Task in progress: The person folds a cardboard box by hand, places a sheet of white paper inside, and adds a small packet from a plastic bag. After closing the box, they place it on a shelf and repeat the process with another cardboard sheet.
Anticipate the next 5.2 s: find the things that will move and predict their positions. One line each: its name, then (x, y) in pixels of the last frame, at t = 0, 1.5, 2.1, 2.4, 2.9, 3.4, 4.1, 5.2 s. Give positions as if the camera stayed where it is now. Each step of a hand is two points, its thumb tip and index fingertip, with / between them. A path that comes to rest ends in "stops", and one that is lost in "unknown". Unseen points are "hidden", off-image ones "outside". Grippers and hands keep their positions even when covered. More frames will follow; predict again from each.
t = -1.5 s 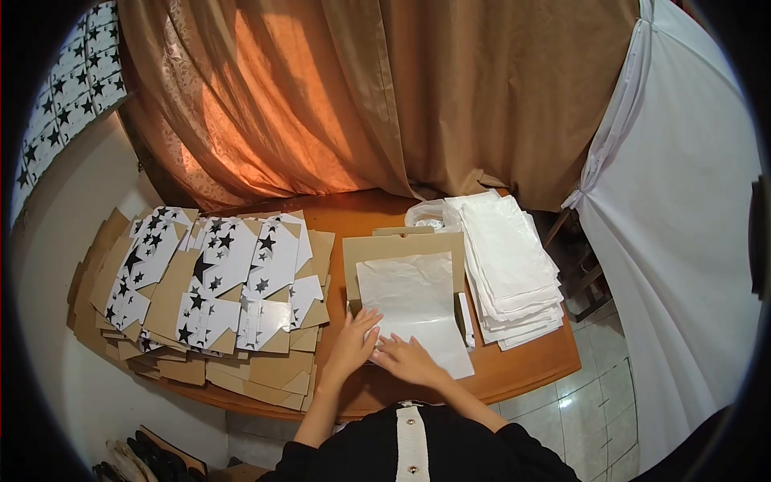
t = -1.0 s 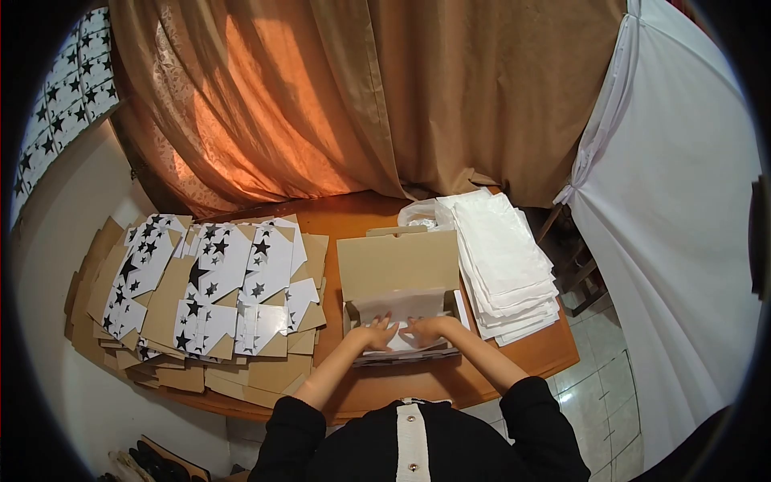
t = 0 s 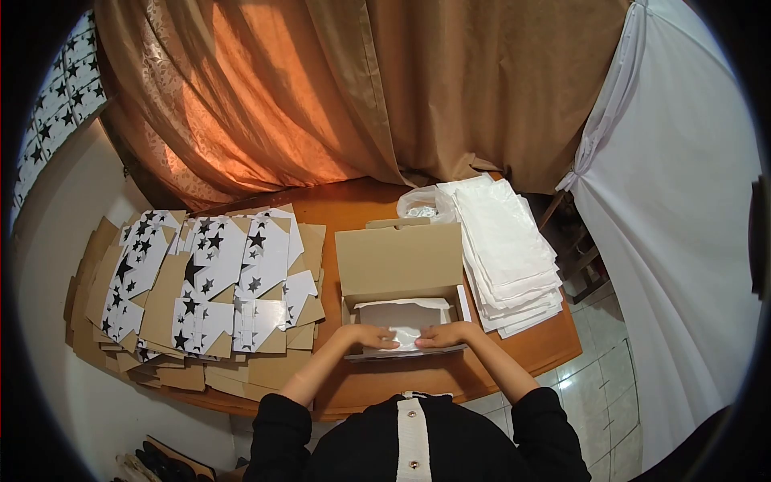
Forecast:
white paper sheet: (404, 328) (411, 343) (412, 341) (410, 341) (408, 342) (405, 343) (412, 347) hidden
left hand: (391, 351)/(391, 328) (383, 366)/(376, 355) (381, 358)/(392, 331) (382, 369)/(392, 335) (379, 367)/(393, 335) (393, 368)/(380, 368) (394, 370)/(396, 349) unknown
right hand: (418, 349)/(425, 335) (443, 357)/(437, 353) (441, 346)/(441, 337) (438, 347)/(439, 335) (424, 320)/(416, 311) (423, 347)/(410, 337) (445, 330)/(445, 310) (417, 213)/(411, 208)

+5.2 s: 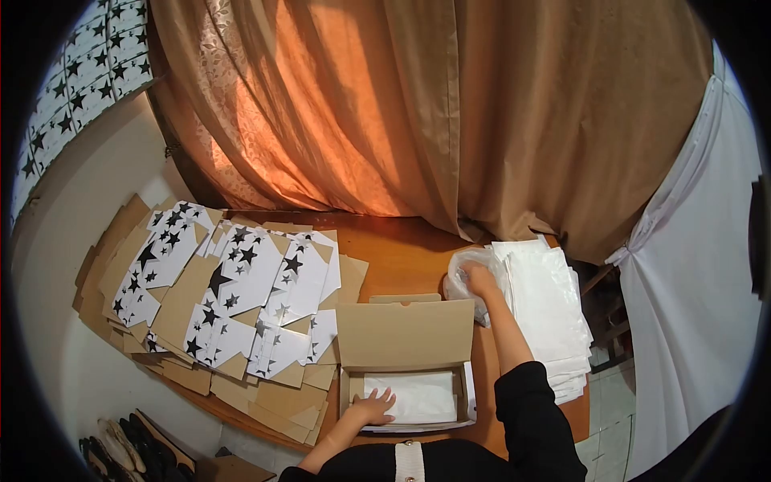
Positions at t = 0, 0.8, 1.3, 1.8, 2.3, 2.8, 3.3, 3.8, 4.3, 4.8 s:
star-patterned cardboard box: hidden (405, 366) (403, 374) (404, 374) (407, 369) (410, 387) (408, 393) (410, 388) stops
small white packet: hidden (437, 372) (411, 402) (411, 402) (411, 402) (411, 402) hidden hidden hidden hidden
right hand: (467, 273)/(462, 266) (443, 365)/(441, 355) (462, 387)/(469, 367) (464, 402)/(469, 367) (452, 390)/(470, 366) (497, 376)/(493, 363) (455, 403)/(462, 381) (432, 425)/(432, 404) (434, 423)/(435, 402) (436, 418)/(436, 400)

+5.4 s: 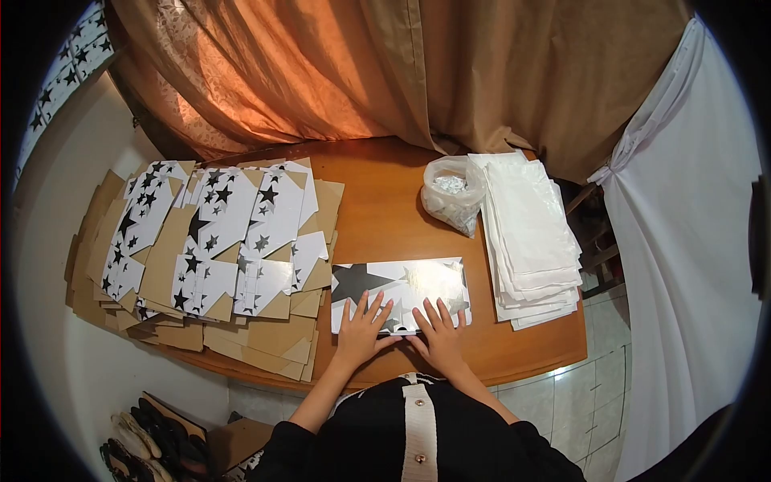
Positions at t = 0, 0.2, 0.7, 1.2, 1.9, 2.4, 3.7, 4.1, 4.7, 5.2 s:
star-patterned cardboard box: (400, 295) (400, 294) (419, 276) (388, 278) hidden hidden hidden hidden hidden hidden
star-patterned cardboard box: (154, 236) (154, 236) (154, 236) (154, 236) (154, 236) (154, 236) (154, 236) (154, 236) (156, 237) (133, 233)
left hand: (399, 338)/(391, 302) (400, 333)/(392, 301) (374, 283)/(355, 259) (417, 367)/(378, 324) unknown
right hand: (411, 337)/(415, 311) (412, 333)/(416, 311) (425, 328)/(427, 307) (442, 313)/(443, 289) (58, 278)/(53, 194) unknown

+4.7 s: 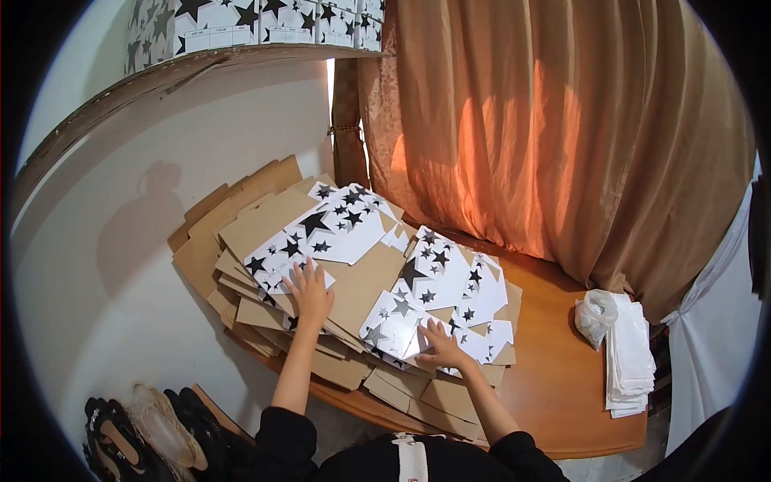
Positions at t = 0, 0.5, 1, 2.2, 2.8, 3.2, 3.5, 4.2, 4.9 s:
star-patterned cardboard box: (335, 255) (340, 240) (454, 238) (561, 370) (570, 368) (563, 373) (573, 384) stops
left hand: (335, 291)/(319, 266) (310, 229)/(304, 233) (527, 193)/(508, 204) (541, 329)/(535, 329) (543, 365)/(556, 343) (550, 356)/(547, 343) (568, 354)/(565, 335) (572, 341)/(556, 351) (570, 380)/(569, 346)
right hand: (416, 361)/(418, 328) (419, 354)/(426, 314) (454, 324)/(456, 294) (579, 364)/(593, 344) (600, 365)/(606, 354) (629, 374)/(638, 363) (639, 397)/(639, 396) (604, 384)/(623, 368) (605, 383)/(624, 362)

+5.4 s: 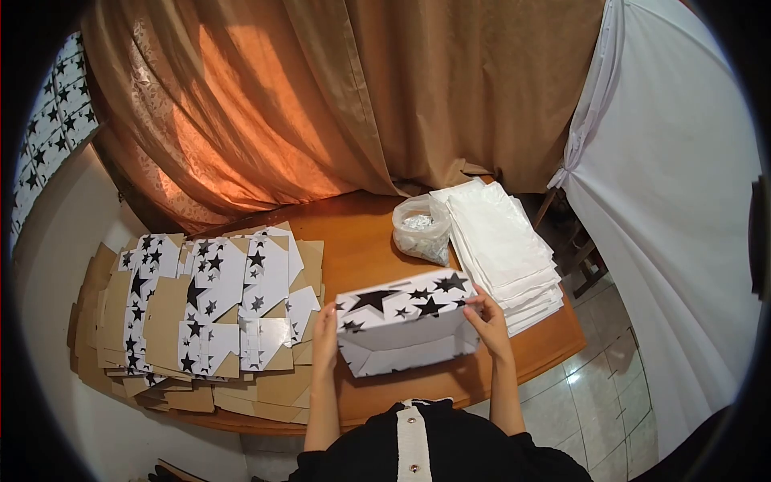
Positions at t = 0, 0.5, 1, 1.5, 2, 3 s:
star-patterned cardboard box: (406, 323) (384, 312) (387, 304) (387, 305) (387, 304) (368, 307)
white paper sheet: (498, 239) (498, 239) (495, 236) (495, 240) (493, 243) (420, 301)
left hand: (336, 312)/(332, 301) (351, 373)/(317, 357) (360, 375)/(351, 363) (362, 374)/(351, 364) (365, 375)/(352, 364) (358, 349)/(352, 339)
right hand: (460, 315)/(467, 299) (453, 334)/(458, 308) (496, 283)/(495, 278) (485, 293)/(491, 290) (486, 284)/(492, 285) (391, 358)/(379, 344)

